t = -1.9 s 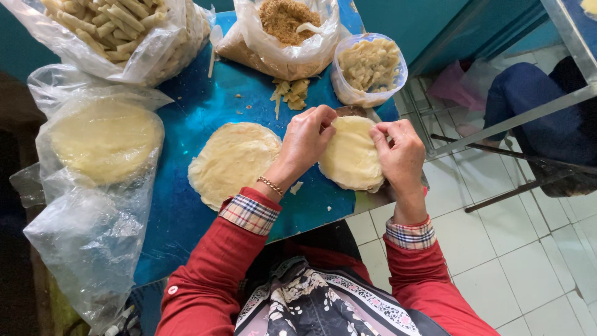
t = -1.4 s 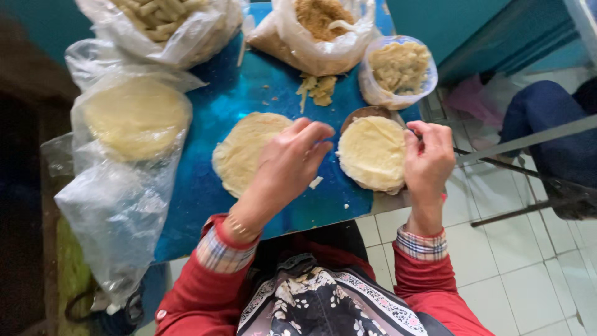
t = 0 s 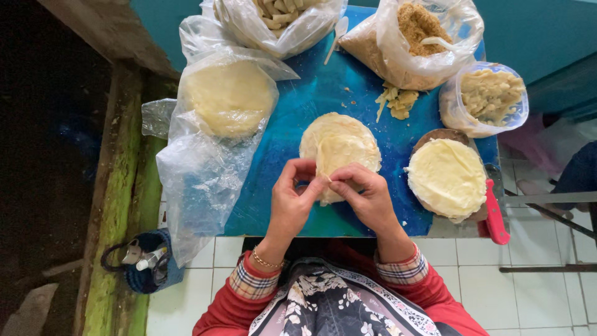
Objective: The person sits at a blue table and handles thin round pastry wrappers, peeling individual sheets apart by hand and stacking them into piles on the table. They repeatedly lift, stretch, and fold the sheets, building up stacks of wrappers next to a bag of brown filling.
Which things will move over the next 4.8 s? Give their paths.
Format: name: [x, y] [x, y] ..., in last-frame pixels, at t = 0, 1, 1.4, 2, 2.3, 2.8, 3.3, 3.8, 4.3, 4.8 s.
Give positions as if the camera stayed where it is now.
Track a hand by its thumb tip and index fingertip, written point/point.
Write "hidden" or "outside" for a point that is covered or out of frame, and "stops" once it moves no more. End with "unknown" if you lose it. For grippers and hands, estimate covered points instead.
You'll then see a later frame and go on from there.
thin round pastry wrapper: [340, 161] [348, 176] [350, 167] [396, 177] [452, 188] [437, 196] [426, 199] [451, 214] [441, 176] [442, 176]
thin round pastry wrapper: hidden hidden hidden [324, 176] [320, 165] [342, 146] stops
left hand: [325, 178]/[317, 167] [333, 188]/[333, 183] [325, 180]/[316, 159] [303, 165]/[305, 150] [299, 158]/[301, 141] [350, 173]/[336, 136] [395, 182]/[390, 182] [415, 200]/[409, 197] [414, 151]/[409, 152] [409, 149]/[405, 148]
right hand: [333, 185]/[332, 180] [354, 175]/[358, 172] [364, 174]/[364, 171] [416, 165]/[411, 154] [481, 181]/[469, 162] [436, 201]/[433, 190] [421, 215]/[427, 206] [471, 200]/[476, 201] [457, 157]/[462, 156] [466, 160]/[475, 157]

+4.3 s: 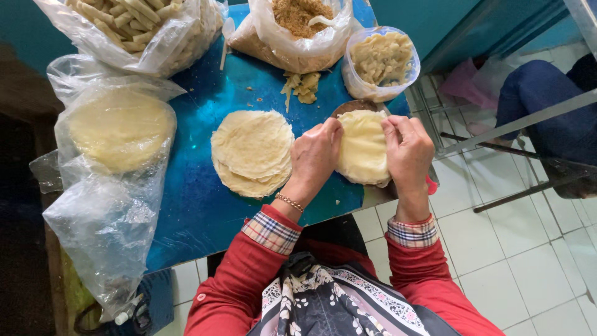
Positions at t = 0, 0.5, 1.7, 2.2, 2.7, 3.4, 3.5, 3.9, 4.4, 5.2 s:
left hand: [342, 128]/[338, 130] [339, 127]/[335, 127] [357, 154]/[360, 142] [338, 171]/[358, 143] [281, 184]/[283, 171] [271, 177]/[264, 158] [276, 176]/[272, 161] [271, 180]/[267, 165] [272, 184]/[268, 171] [275, 186]/[269, 169]
right hand: [384, 122]/[388, 120] [392, 123]/[397, 118] [375, 163]/[371, 157] [395, 161]/[394, 151] [317, 162]/[316, 153] [286, 158]/[286, 152] [282, 169]/[277, 161] [289, 181]/[285, 167] [276, 186]/[278, 172] [280, 181]/[281, 171]

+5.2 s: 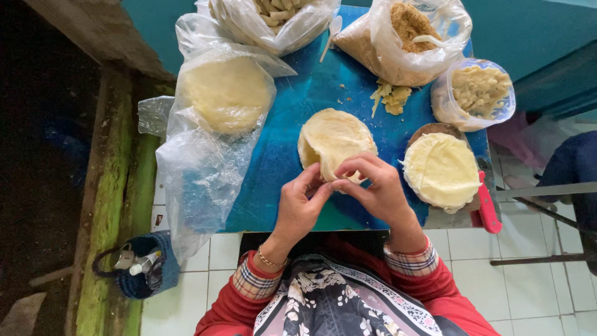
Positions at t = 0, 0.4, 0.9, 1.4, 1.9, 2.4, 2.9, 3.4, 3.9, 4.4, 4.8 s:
thin round pastry wrapper: [338, 146] [336, 148] [336, 151] [336, 161] [348, 168] [346, 181] [397, 169] [384, 189] [367, 188] [362, 189] [358, 194]
thin round pastry wrapper: hidden hidden hidden hidden hidden hidden [324, 161] [347, 133] stops
left hand: [331, 184]/[329, 166] [331, 184]/[326, 172] [326, 184]/[324, 185] [320, 174]/[318, 168] [338, 180]/[339, 173] [341, 170]/[336, 160] [303, 142]/[300, 139] [335, 140]/[324, 120] [332, 182]/[335, 182] [340, 209]/[347, 200] [340, 220]/[343, 191]
right hand: [339, 181]/[342, 172] [344, 170]/[348, 167] [341, 173]/[349, 171] [351, 167]/[359, 165] [348, 168]/[350, 155] [359, 165]/[355, 165] [430, 151]/[427, 162] [418, 170]/[410, 163] [393, 168]/[388, 166] [385, 166]/[379, 165] [372, 185]/[367, 183]

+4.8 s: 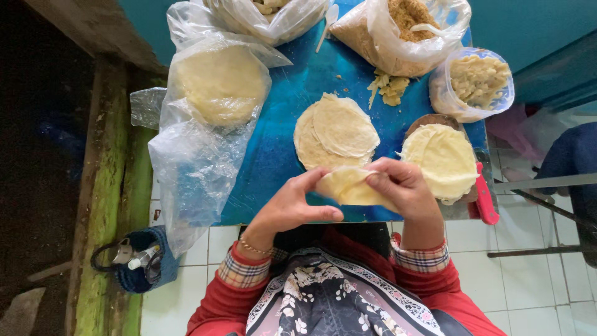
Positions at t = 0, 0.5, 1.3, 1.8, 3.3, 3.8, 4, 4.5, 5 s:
thin round pastry wrapper: [354, 187] [348, 191] [352, 171] [349, 166] [329, 209] [337, 200] [339, 203] [336, 182] [340, 159]
left hand: [337, 213]/[340, 184] [331, 181]/[333, 176] [325, 193]/[326, 187] [321, 186]/[324, 177] [315, 184]/[319, 187] [334, 195]/[335, 186] [338, 199]/[343, 189] [329, 182]/[326, 163] [319, 168]/[326, 165]
right hand: [370, 178]/[364, 176] [368, 174]/[363, 169] [373, 149]/[371, 147] [370, 146]/[366, 143] [350, 187]/[345, 177] [356, 179]/[353, 178] [354, 182]/[351, 177] [363, 179]/[363, 172] [337, 187]/[335, 177]

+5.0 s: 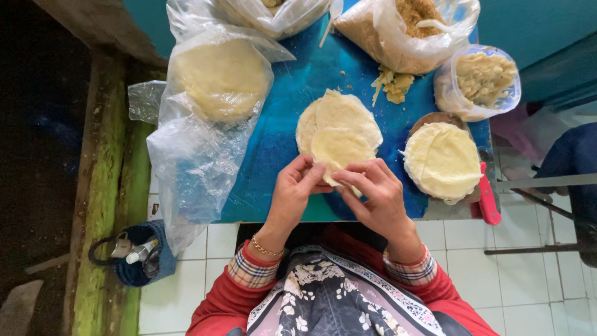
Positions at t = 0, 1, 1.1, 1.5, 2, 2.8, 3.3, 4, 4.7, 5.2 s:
thin round pastry wrapper: [341, 157] [343, 159] [345, 160] [347, 161] [344, 173] [343, 171] [345, 179] [350, 181] [342, 179] [393, 172]
left hand: [321, 165]/[327, 162] [323, 178]/[323, 180] [319, 173]/[322, 178] [333, 181]/[329, 179] [334, 181]/[331, 182] [333, 173]/[332, 171] [330, 176]/[328, 169] [333, 176]/[335, 172] [307, 161]/[308, 166] [272, 148]/[276, 154]
right hand: [339, 185]/[337, 174] [334, 180]/[335, 175] [333, 185]/[334, 179] [339, 183]/[342, 174] [350, 174]/[348, 172] [369, 168]/[356, 163] [366, 170]/[365, 166] [367, 162]/[358, 155] [381, 165]/[375, 167] [431, 160]/[425, 158]

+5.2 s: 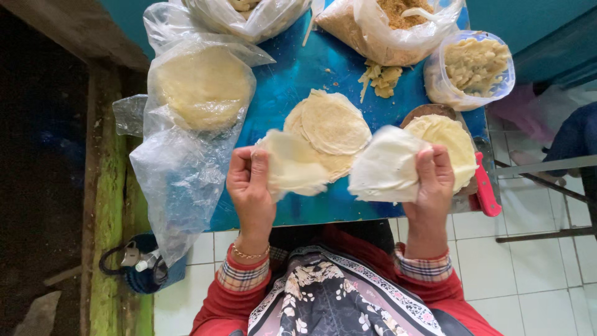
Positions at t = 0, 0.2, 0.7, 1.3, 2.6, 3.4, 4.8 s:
thin round pastry wrapper: [389, 167] [421, 181] [406, 187] [375, 197] [466, 109] [433, 146] [433, 153]
thin round pastry wrapper: [291, 164] [309, 155] [330, 138] stops
left hand: [263, 152]/[267, 158] [308, 152]/[306, 158] [377, 164]/[362, 124] [372, 183]/[383, 176] [366, 185]/[373, 184] [399, 179]/[406, 160] [327, 186]/[330, 175]
right hand: [427, 153]/[421, 151] [455, 160]/[445, 151] [427, 172]/[421, 165] [421, 196]/[389, 185] [454, 132]/[454, 130] [406, 176]/[413, 165] [353, 191]/[362, 180]

